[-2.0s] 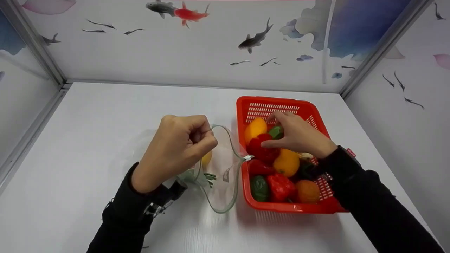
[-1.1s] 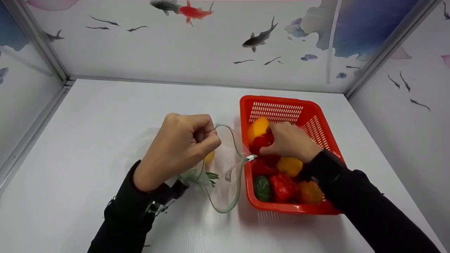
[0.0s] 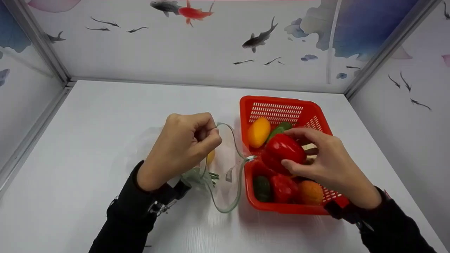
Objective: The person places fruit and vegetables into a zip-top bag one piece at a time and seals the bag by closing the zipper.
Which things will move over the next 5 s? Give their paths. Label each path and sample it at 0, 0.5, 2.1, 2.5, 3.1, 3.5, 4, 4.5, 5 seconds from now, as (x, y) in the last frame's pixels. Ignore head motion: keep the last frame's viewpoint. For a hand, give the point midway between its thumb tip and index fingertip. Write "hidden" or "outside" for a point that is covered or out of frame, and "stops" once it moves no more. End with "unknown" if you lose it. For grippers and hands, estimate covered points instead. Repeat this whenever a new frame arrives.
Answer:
clear zip-top bag with green zipper: (210, 169) (209, 169) (199, 174) (199, 172) (207, 167) stops
large glossy red bell pepper: (283, 153) (253, 176) hidden hidden hidden hidden hidden hidden hidden
right hand: (285, 150) (256, 171) unknown

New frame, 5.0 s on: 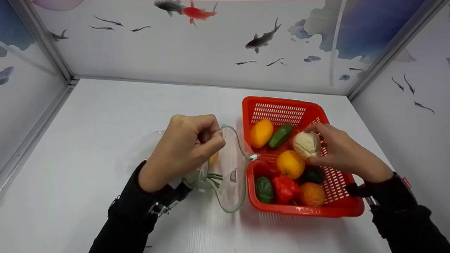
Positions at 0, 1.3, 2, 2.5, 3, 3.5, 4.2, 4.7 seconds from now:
clear zip-top bag with green zipper: (211, 169) (203, 175) (203, 176) (202, 176) (200, 172) (201, 170) (209, 168) (209, 167)
pale cabbage: (307, 145) (228, 172) hidden hidden hidden hidden hidden hidden
right hand: (309, 148) (238, 177) (219, 162) unknown

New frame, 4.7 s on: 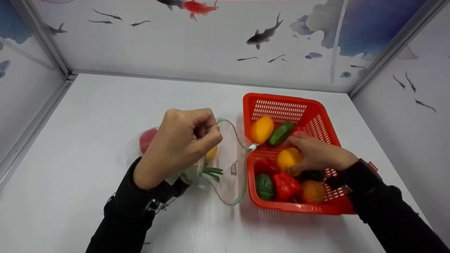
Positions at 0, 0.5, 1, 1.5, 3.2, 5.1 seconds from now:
clear zip-top bag with green zipper: (210, 164) (209, 165) (209, 165) (209, 165) (199, 169) (207, 166)
round yellow orange: (290, 160) (290, 161) (297, 156) (282, 167) hidden (214, 162)
right hand: (287, 161) (288, 161) (296, 155) (283, 170) unknown

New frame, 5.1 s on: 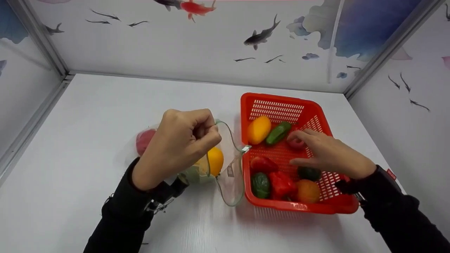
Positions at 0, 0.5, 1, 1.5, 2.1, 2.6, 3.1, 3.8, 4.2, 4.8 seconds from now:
smooth dark green lime: (309, 172) (307, 168) (303, 166) (288, 157) (217, 162) hidden hidden hidden hidden hidden
right hand: (292, 155) (306, 171) (301, 168) (287, 161) (216, 164) unknown

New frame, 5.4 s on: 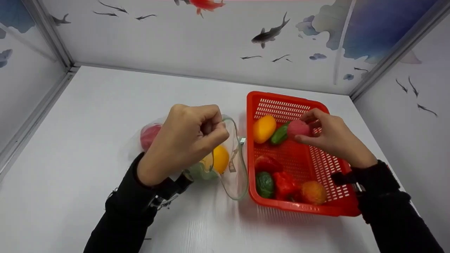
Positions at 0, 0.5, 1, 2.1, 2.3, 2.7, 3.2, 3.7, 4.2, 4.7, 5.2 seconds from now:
clear zip-top bag with green zipper: (207, 162) (207, 162) (204, 165) (205, 166) (205, 164) (208, 160) (211, 139) (199, 105) (203, 108) (223, 127) (196, 121)
large glossy red bell pepper: (150, 138) (150, 138) (150, 138) (150, 138) (150, 138) (150, 138) (160, 147) (171, 156) (182, 159) (185, 167) (169, 166)
pale cabbage: hidden hidden hidden hidden hidden hidden hidden (180, 140) (188, 143) (194, 154) (177, 151)
round yellow orange: (218, 159) (218, 159) (218, 159) (218, 159) (218, 159) (218, 159) (206, 144) (198, 107) (205, 108) (221, 126) (204, 120)
pinkish-red peach: (299, 131) (261, 147) (224, 153) hidden hidden hidden hidden (171, 122) (180, 124) (195, 134) (178, 128)
left hand: (219, 133) (219, 133) (219, 134) (219, 135) (218, 133) (217, 131) (203, 119) (162, 55) (163, 62) (199, 98) (162, 76)
right hand: (299, 131) (266, 147) (225, 153) unknown

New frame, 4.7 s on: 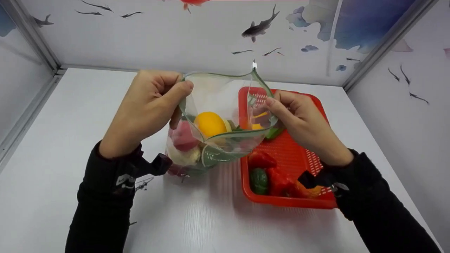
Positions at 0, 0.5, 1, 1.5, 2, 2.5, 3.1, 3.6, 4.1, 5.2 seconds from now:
clear zip-top bag with green zipper: (213, 126) (185, 121) (203, 143) (207, 144) (203, 144) (201, 143) (201, 143) (201, 144) (201, 144) (185, 160)
large glossy red bell pepper: (176, 169) (160, 168) (142, 161) (124, 153) stops
pale cabbage: (184, 155) (167, 153) hidden hidden hidden hidden hidden hidden hidden hidden
round yellow orange: (210, 126) (193, 120) (190, 143) (198, 147) stops
pinkish-red peach: (183, 136) (165, 130) (173, 159) (181, 160) (181, 160) (181, 160) (181, 160) (181, 160) (181, 160) hidden
yellow mango: (259, 119) (259, 119) (259, 119) (259, 119) (259, 119) (260, 127) (265, 138) (270, 133) (283, 124) (198, 137)
left hand: (186, 98) (147, 77) (189, 118) (198, 118) (198, 118) (199, 116) (194, 116) (197, 118) (200, 119) (206, 121)
right hand: (265, 111) (231, 119) (249, 139) (260, 132) (268, 115) (263, 132) (270, 143) (274, 136) (291, 129) (206, 138)

